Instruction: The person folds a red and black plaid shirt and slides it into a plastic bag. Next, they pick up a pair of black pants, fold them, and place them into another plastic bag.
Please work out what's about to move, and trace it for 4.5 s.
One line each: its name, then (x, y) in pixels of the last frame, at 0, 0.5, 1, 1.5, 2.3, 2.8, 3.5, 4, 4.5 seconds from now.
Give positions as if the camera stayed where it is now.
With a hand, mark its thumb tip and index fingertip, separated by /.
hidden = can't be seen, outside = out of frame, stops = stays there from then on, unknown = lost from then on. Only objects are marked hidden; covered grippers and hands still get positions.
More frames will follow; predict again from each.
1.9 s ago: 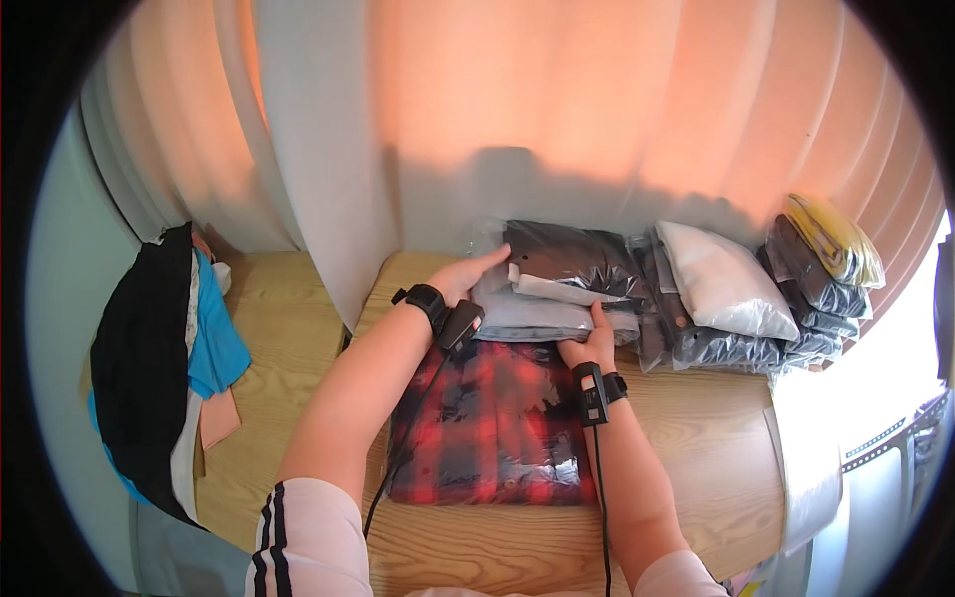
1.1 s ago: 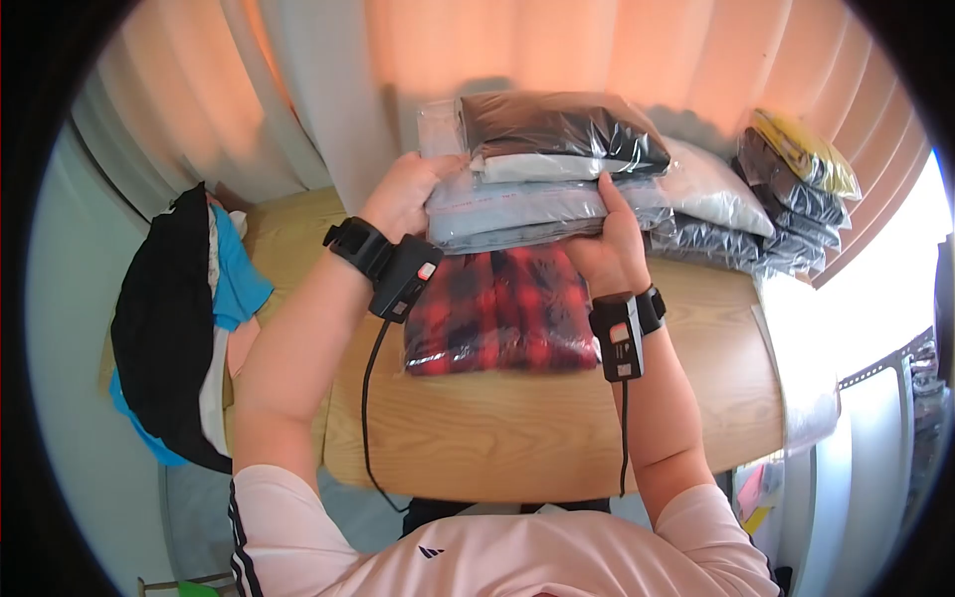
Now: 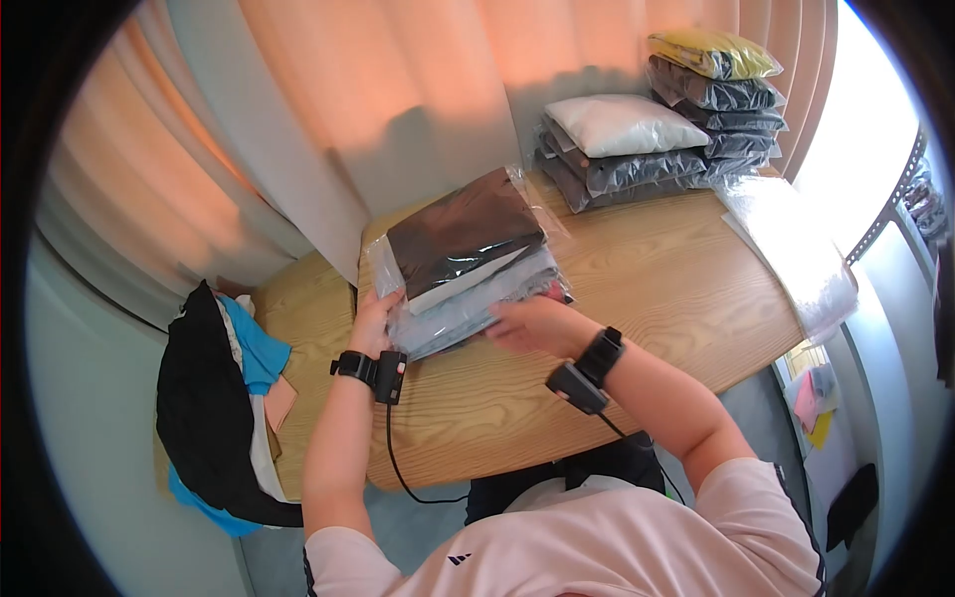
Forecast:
stack of bagged brown, white and gray clothes: (469, 260) (446, 268) (449, 268) (449, 268) (449, 268) (449, 268) (486, 202) (489, 179) (486, 184)
bagged red and black plaid shirt: (555, 294) (555, 294) (555, 294) (555, 294) (555, 294) hidden hidden hidden (461, 252)
left hand: (400, 289)/(399, 281) (384, 277)/(400, 270) (372, 254)/(352, 221) unknown
right hand: (500, 294)/(492, 312) (497, 265)/(505, 219) (456, 228)/(445, 192) (468, 253)/(463, 224) (472, 263)/(466, 231) (477, 348)/(424, 301) (502, 252)/(457, 224) (502, 226)/(469, 199) (463, 248)/(480, 236)

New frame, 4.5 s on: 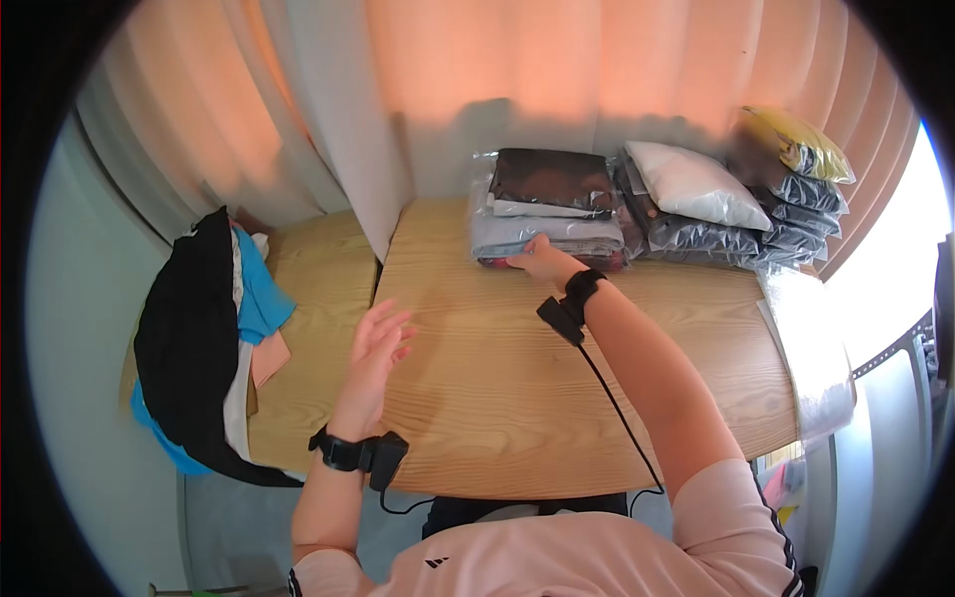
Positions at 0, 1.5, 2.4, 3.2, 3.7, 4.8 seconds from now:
bagged red and black plaid shirt: (504, 263) (547, 266) stops
black pants: (188, 343) (280, 419) (419, 418) (345, 512) outside (291, 570)
left hand: (394, 328)/(395, 304) (455, 429)/(450, 418) (417, 323)/(405, 302) outside outside outside/(146, 577)
right hand: (508, 260)/(527, 252) (495, 369)/(470, 389) (487, 396)/(478, 400) (459, 514)/(436, 499) (299, 527)/(286, 519) (303, 522)/(266, 511)

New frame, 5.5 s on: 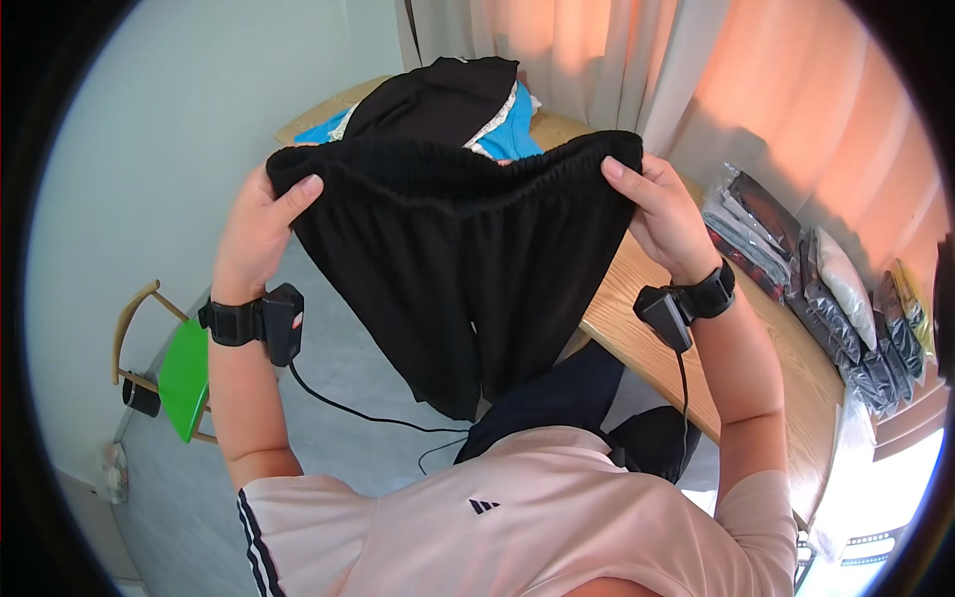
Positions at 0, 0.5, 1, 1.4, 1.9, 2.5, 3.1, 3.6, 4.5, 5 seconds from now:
black pants: (463, 269) (469, 262) (472, 257) (473, 412) (500, 341) (509, 281) (497, 300) (487, 257) (451, 130) (619, 221)
left hand: (315, 182)/(324, 158) (371, 146)/(368, 140) (355, 175)/(357, 162) (348, 327)/(359, 329) (473, 279)/(478, 242) (472, 278)/(449, 240) (488, 261)/(488, 184) (472, 157)/(469, 130) unknown
right hand: (611, 163)/(581, 159) (571, 143)/(550, 153) (610, 171)/(589, 167) (603, 265)/(557, 299) (512, 255)/(474, 249) (517, 202)/(507, 194) (501, 230)/(511, 217) (524, 263)/(531, 223) (500, 353)/(495, 331) unknown

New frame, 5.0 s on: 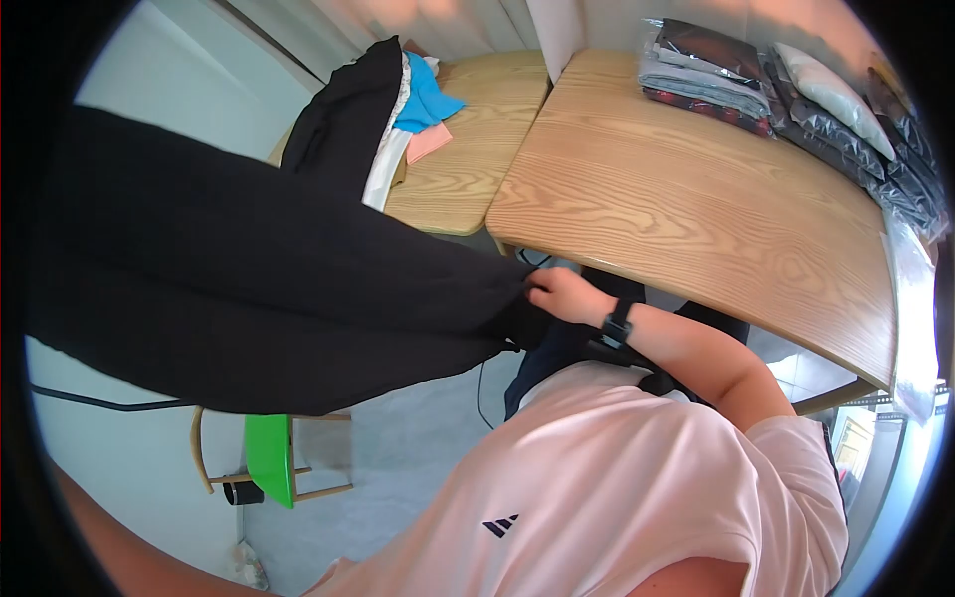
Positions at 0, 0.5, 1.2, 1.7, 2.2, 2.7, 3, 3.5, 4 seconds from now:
black pants: (332, 204) (625, 277) (634, 206) (648, 256) (683, 215) (680, 180) (659, 196) (640, 198) (627, 165)

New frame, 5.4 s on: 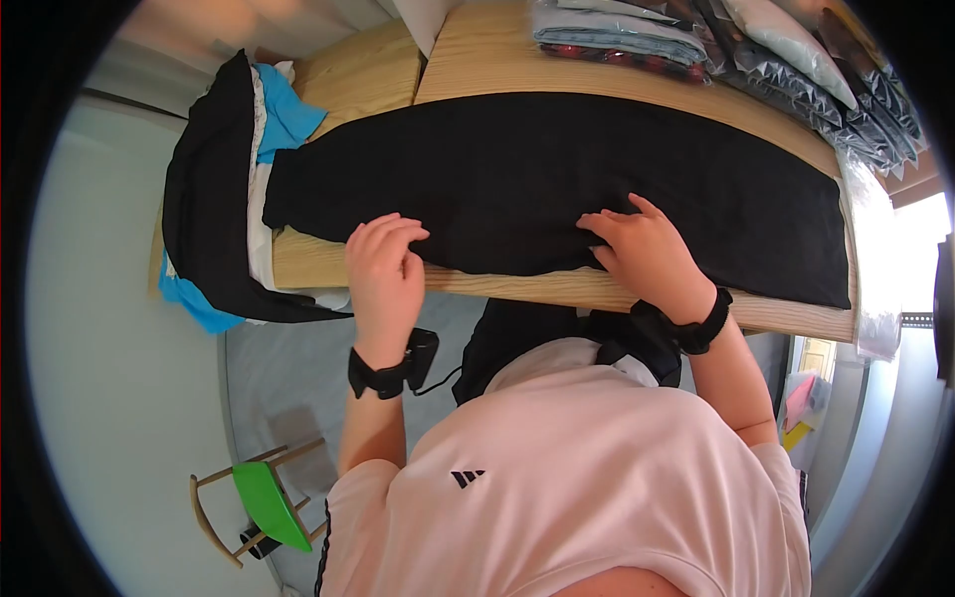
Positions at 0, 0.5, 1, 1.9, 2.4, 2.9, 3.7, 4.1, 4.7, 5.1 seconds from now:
black pants: (545, 182) (540, 179) (529, 184) (527, 181) (619, 185) (675, 191) (619, 166) (552, 163) (554, 173) (575, 178)
left hand: (406, 253)/(422, 233) (480, 254)/(487, 237) (419, 317)/(422, 307) (421, 281)/(423, 263) (420, 277)/(424, 265) (410, 254)/(405, 251) (427, 164)/(419, 159) (418, 198)/(404, 193) (334, 209)/(332, 215) (450, 198)/(435, 176)
right hand: (592, 241)/(587, 222) (580, 206)/(598, 214) (570, 262)/(569, 230) (545, 263)/(527, 229) (768, 273)/(766, 242) (846, 281)/(842, 273) (841, 239)/(841, 255) (842, 240)/(842, 255) (845, 248)/(845, 260) (844, 248)/(841, 254)

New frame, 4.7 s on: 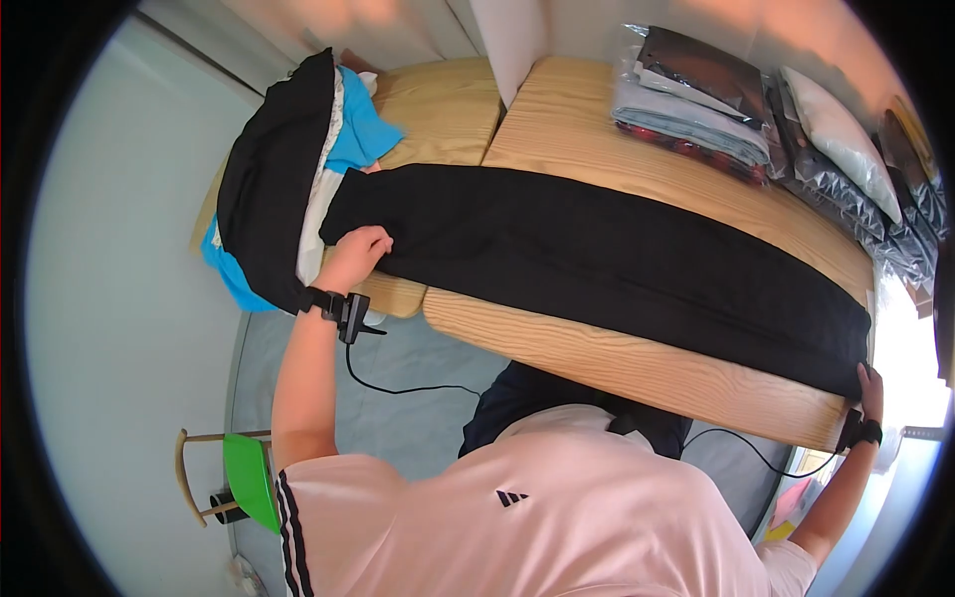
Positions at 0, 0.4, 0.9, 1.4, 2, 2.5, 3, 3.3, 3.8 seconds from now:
black pants: (604, 257) (621, 264) (690, 276) (653, 263) (643, 261) (656, 268) (619, 248) (633, 255) (613, 245)
left hand: (392, 240)/(389, 245) (505, 262)/(495, 237) (492, 217)/(481, 202) (507, 230)/(496, 213) (527, 281)/(532, 243) (558, 270)/(567, 247) (565, 224)/(583, 245) (592, 239)/(591, 246) (596, 126)/(595, 132)
right hand: (862, 362)/(859, 373) (860, 363)/(856, 367) (860, 365)/(861, 363) (855, 363)/(862, 373) (872, 359)/(868, 375) (826, 261)/(825, 234) (651, 307)/(652, 278) (725, 346)/(757, 302) (724, 335)/(762, 287)

